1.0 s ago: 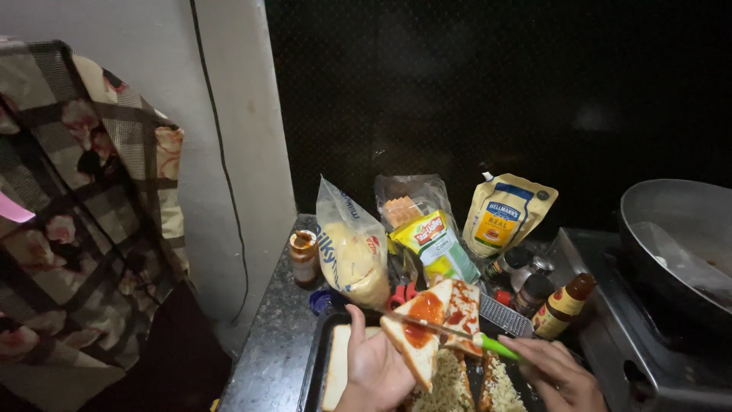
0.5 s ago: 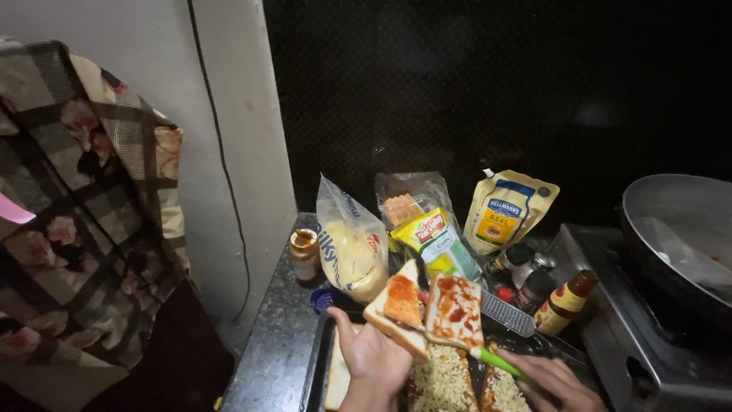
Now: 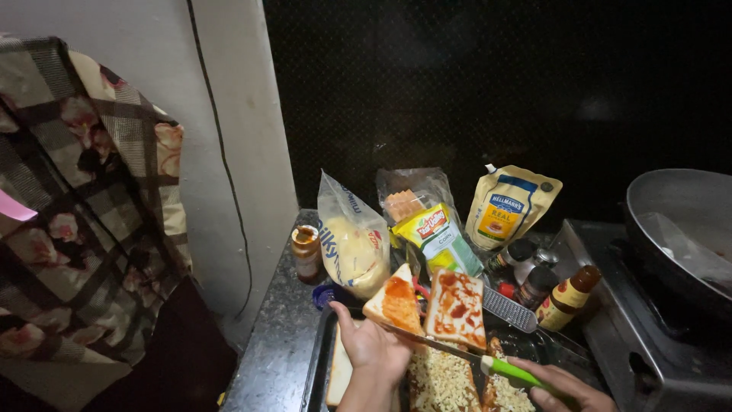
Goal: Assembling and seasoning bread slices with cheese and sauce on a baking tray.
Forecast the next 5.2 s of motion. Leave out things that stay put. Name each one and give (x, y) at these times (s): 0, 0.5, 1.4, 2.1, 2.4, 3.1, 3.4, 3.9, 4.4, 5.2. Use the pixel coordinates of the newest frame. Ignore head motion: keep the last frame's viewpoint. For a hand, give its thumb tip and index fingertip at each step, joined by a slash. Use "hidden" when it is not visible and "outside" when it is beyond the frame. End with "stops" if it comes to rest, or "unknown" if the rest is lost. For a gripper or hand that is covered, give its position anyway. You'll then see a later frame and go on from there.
green-handled knife: (471, 357) (467, 337) (489, 364) (488, 339) (499, 321) (516, 315) (520, 311) (486, 331) (486, 339) (476, 333)
triangular bread slice with sauce: (397, 304) (423, 321) (420, 315) (421, 310) (424, 318) (426, 326) (427, 327) (425, 324) (420, 314) (431, 317)
left hand: (327, 304)/(394, 282) (349, 302)/(429, 292) (347, 297)/(427, 292) (345, 297)/(424, 285) (346, 300)/(427, 285) (351, 300)/(438, 292) (351, 300)/(439, 294) (352, 296)/(433, 288) (346, 296)/(414, 278) (357, 296)/(433, 284)
right hand: (530, 390)/(517, 358) (518, 368)/(503, 336) (560, 379)/(542, 354) (555, 356)/(537, 334) (558, 351)/(548, 332) (574, 353)/(566, 331) (578, 350)/(566, 329) (542, 369)/(533, 341) (542, 380)/(532, 352) (529, 364)/(521, 336)

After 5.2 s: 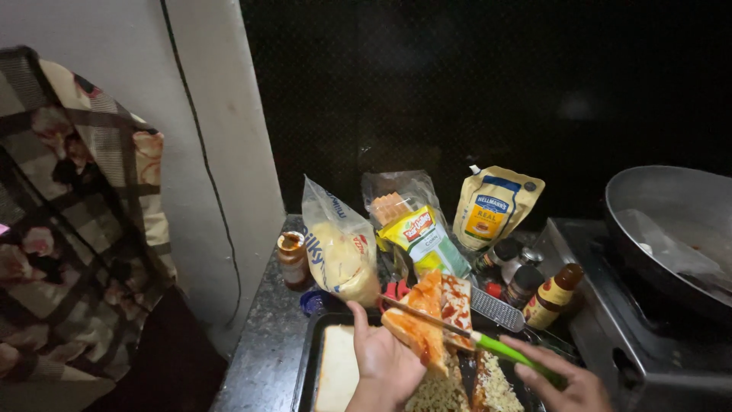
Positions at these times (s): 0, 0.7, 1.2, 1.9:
green-handled knife: (467, 334) (479, 345) (494, 325) (521, 318)
right hand: (518, 364)/(511, 336) (544, 372)/(531, 347) (605, 336)/(528, 316) (603, 319)/(581, 299)

